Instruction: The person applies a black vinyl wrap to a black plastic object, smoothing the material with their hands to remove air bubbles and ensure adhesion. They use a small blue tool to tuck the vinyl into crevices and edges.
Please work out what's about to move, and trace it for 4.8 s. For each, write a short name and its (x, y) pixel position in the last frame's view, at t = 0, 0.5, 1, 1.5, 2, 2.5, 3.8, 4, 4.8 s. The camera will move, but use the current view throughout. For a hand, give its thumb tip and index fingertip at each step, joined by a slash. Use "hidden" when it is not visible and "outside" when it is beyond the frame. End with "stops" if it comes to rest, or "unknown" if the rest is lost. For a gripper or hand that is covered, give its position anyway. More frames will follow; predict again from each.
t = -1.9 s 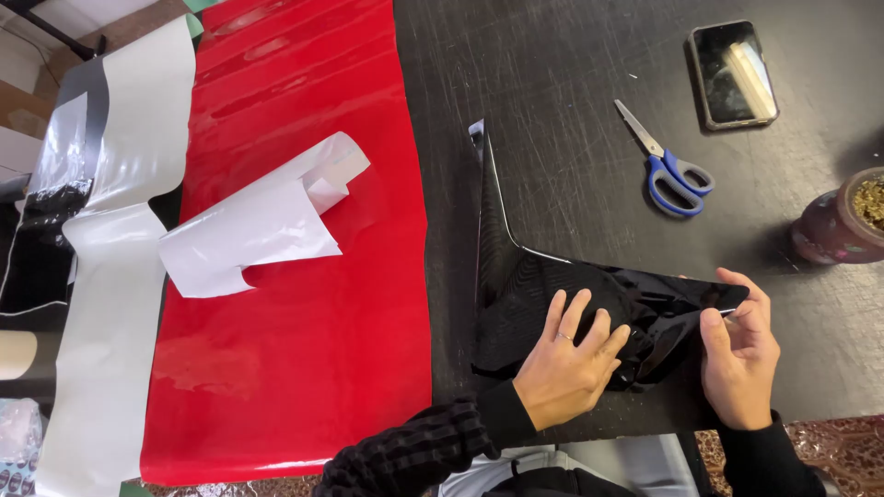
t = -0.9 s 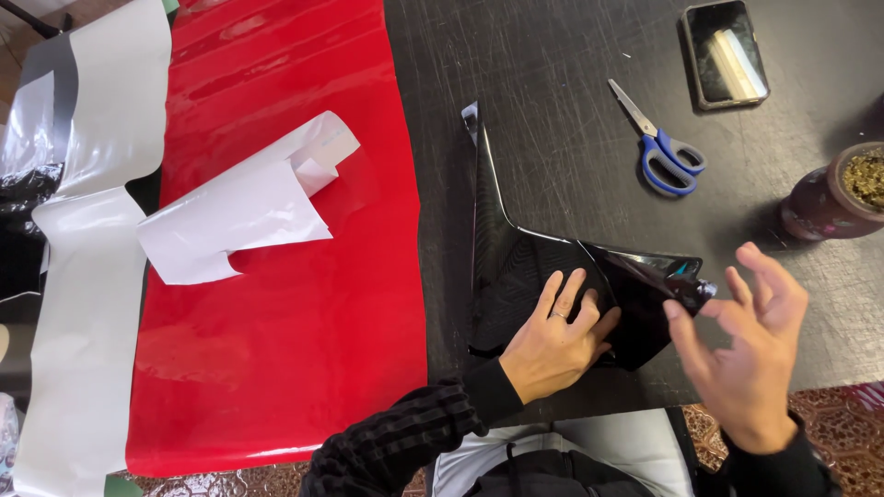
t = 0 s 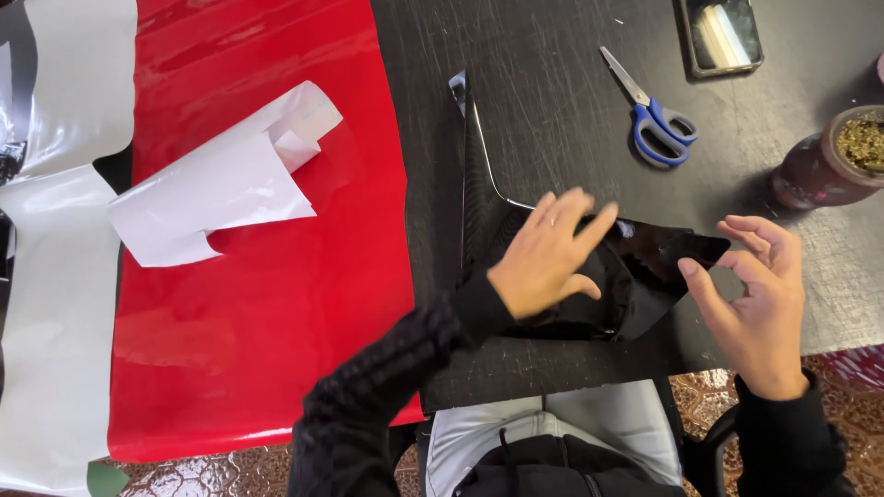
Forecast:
black plastic fairing panel: (500, 242) (510, 278) (541, 282) (534, 283) (550, 292) (554, 290) (551, 288) stops
glossy black vinyl sheet: (635, 276) (629, 273) (638, 270) (641, 267) (646, 269) (650, 267) (650, 271) (647, 264) (648, 261)
left hand: (594, 297)/(612, 208) (606, 260)/(590, 216) (601, 249)/(599, 236) (583, 293)/(599, 219) (622, 280)/(597, 222) (626, 271)/(592, 225) (609, 256)/(587, 232) (607, 244)/(589, 235) (607, 240)/(594, 234)
right hand: (689, 263)/(709, 277) (695, 256)/(719, 273) (701, 248)/(720, 267) (702, 243)/(725, 266) (713, 247)/(716, 252) (714, 244)/(713, 249) (710, 236)/(716, 249) (711, 230)/(715, 239) (707, 224)/(710, 234)

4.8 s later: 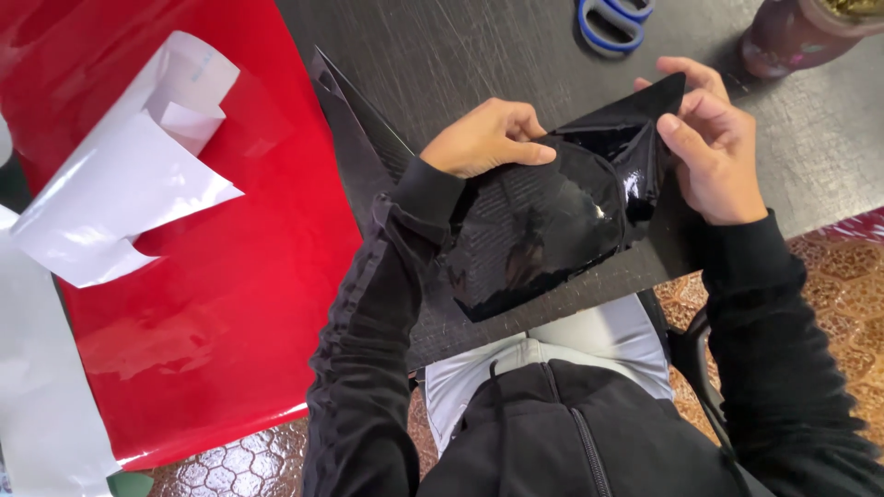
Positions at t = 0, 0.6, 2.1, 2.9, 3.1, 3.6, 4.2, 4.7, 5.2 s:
black plastic fairing panel: (504, 214) (485, 206) (492, 191) (488, 192) (487, 191) (488, 190) (501, 197) (506, 203) (505, 203)
left hand: (554, 157)/(541, 151) (556, 200)/(530, 164) (580, 223)/(567, 176) (570, 218)/(558, 177) (579, 215)/(569, 164) (566, 188)/(561, 156) (556, 182)/(554, 138) (549, 168)/(540, 132) (544, 165)/(548, 134)

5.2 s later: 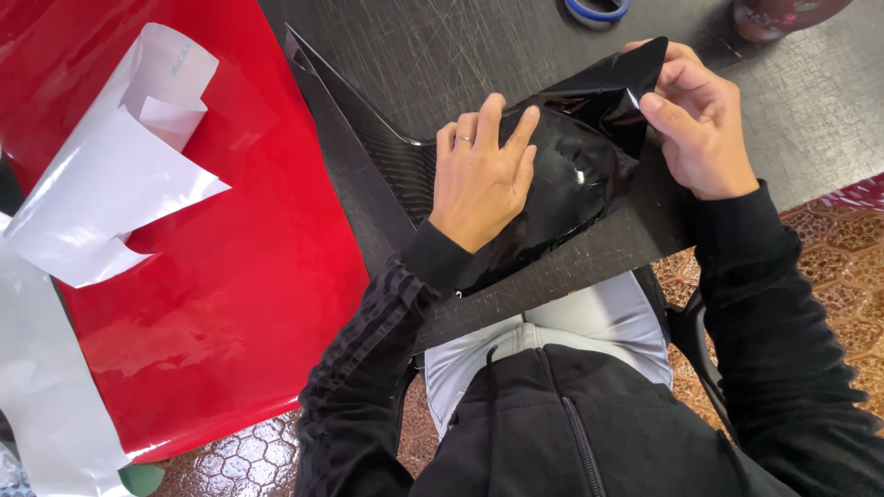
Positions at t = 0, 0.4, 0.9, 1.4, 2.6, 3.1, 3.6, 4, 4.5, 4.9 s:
black plastic fairing panel: (490, 186) (491, 185) (490, 184) (506, 199) (519, 186) (523, 184) (521, 184) stops
glossy black vinyl sheet: (587, 135) (588, 134) (589, 132) (594, 123) (608, 118) (610, 125) (606, 127) (608, 116) stops
left hand: (529, 146)/(531, 113) (551, 168)/(549, 135) (561, 180)/(566, 145) (548, 184)/(528, 66) (600, 80)/(583, 81) (601, 80)/(584, 79) (597, 77)/(591, 73) (594, 79)/(592, 76) (598, 77)/(592, 72) (595, 80)/(588, 78)
right hand: (641, 99)/(651, 105) (642, 99)/(646, 98) (641, 99)/(649, 98) (634, 79)/(638, 75) (582, 163)/(583, 129) (612, 208)/(616, 173) (626, 185)/(642, 217) (577, 153)/(569, 136) (588, 140)/(586, 138) (579, 136)/(592, 148)

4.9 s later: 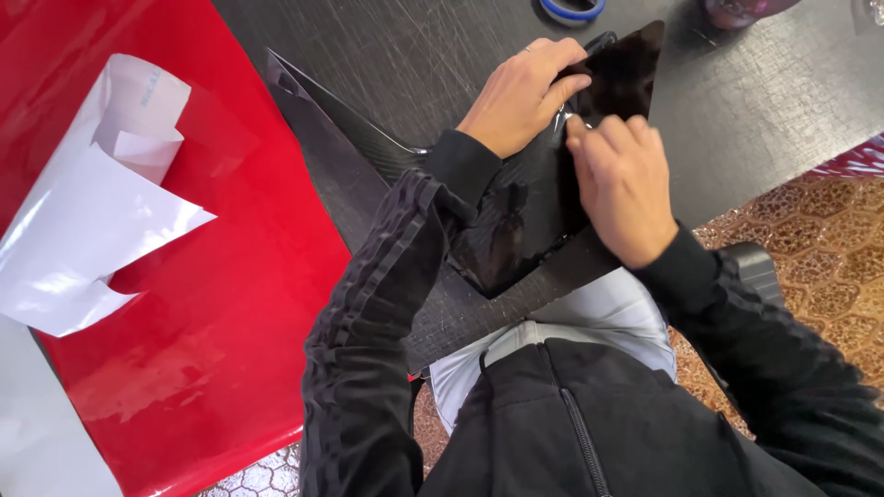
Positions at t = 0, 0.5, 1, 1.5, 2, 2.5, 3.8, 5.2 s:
black plastic fairing panel: (514, 193) (515, 194) (517, 194) (519, 194) (519, 195) (519, 192) (573, 247) (555, 241)
glossy black vinyl sheet: (601, 110) (599, 121) (601, 120) (602, 120) (601, 118) (601, 119) (616, 149) (582, 142)
left hand: (583, 79)/(575, 77) (583, 76)/(578, 75) (582, 76)/(575, 73) (582, 75)/(576, 75) (581, 76)/(575, 76) (581, 74)/(573, 75) (572, 127)/(561, 135) (537, 124)/(525, 131)
right hand: (572, 136)/(585, 146) (603, 197)/(598, 170) (602, 168)/(593, 154) (606, 182)/(596, 167) (594, 177)/(595, 191) (619, 178)/(621, 200) (634, 177)/(622, 91) (601, 144)/(602, 106)

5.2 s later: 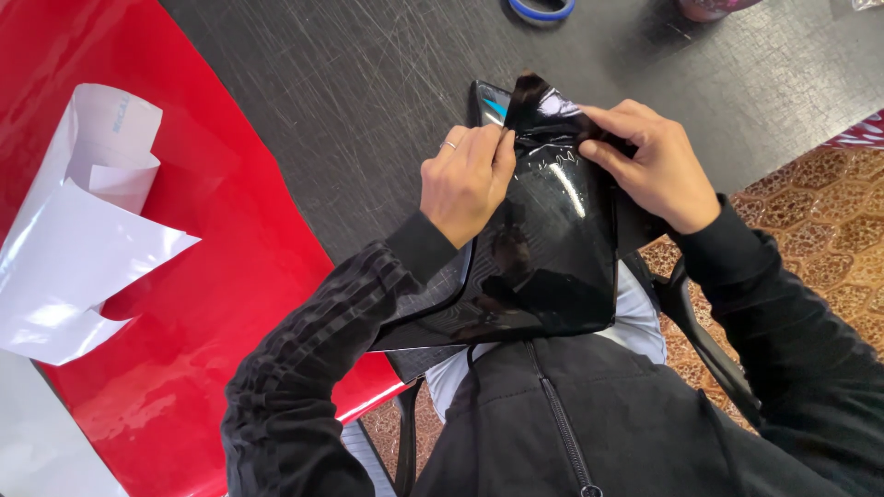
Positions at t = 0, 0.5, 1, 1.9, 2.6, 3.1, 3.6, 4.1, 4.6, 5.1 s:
black plastic fairing panel: (536, 248) (534, 247) (536, 247) (545, 276) (535, 254) (516, 267) (517, 263) (525, 260) (527, 267) (525, 260)
glossy black vinyl sheet: (557, 149) (555, 149) (557, 150) (572, 203) (545, 151) (541, 148) (535, 158) (549, 169) (546, 181) (550, 155)
left hand: (509, 135)/(498, 142) (509, 134)/(500, 149) (512, 136)/(502, 141) (531, 195)/(530, 187) (528, 176)/(495, 122) (514, 156)/(497, 132) (493, 167)/(493, 134) (520, 165)/(519, 145) (527, 175)/(525, 171) (505, 149)/(506, 114)
right hand: (577, 148)/(576, 110) (564, 160)/(581, 102) (591, 156)/(598, 104) (588, 190)/(583, 151) (581, 157)/(581, 143) (518, 239)/(503, 200) (569, 193)/(546, 160) (569, 222)/(558, 208) (571, 225)/(557, 211) (565, 212)/(558, 179)

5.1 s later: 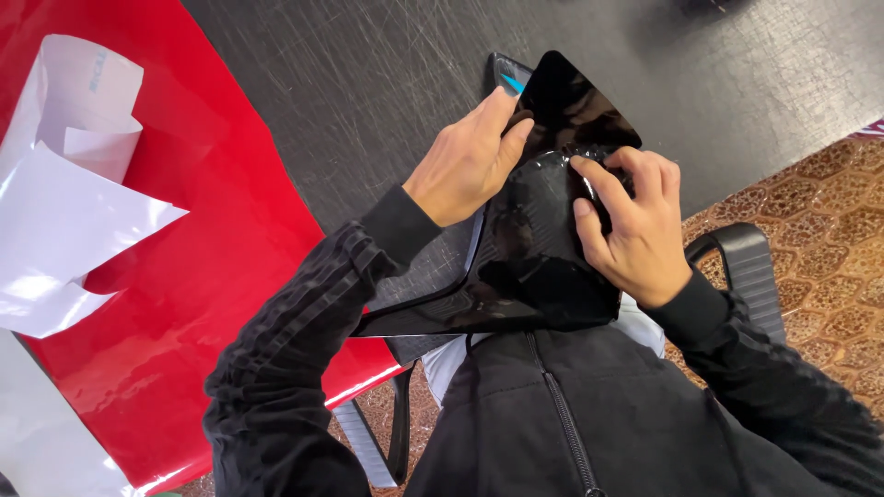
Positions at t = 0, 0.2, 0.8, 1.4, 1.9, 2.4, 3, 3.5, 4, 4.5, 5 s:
left hand: (526, 127)/(529, 89) (525, 126)/(527, 91) (518, 118)/(497, 134) (519, 120)/(503, 134) (549, 141)/(545, 133) (539, 124)/(530, 95) (531, 118)/(518, 119) (526, 113)/(504, 130) stops
right hand: (584, 197)/(579, 161) (596, 193)/(596, 156) (627, 191)/(635, 160) (608, 183)/(605, 144) (585, 208)/(577, 186) (590, 202)/(578, 176) (625, 178)/(614, 144) (550, 219)/(537, 190) (595, 189)/(584, 154) (597, 184)/(594, 153) (523, 216)/(506, 187)

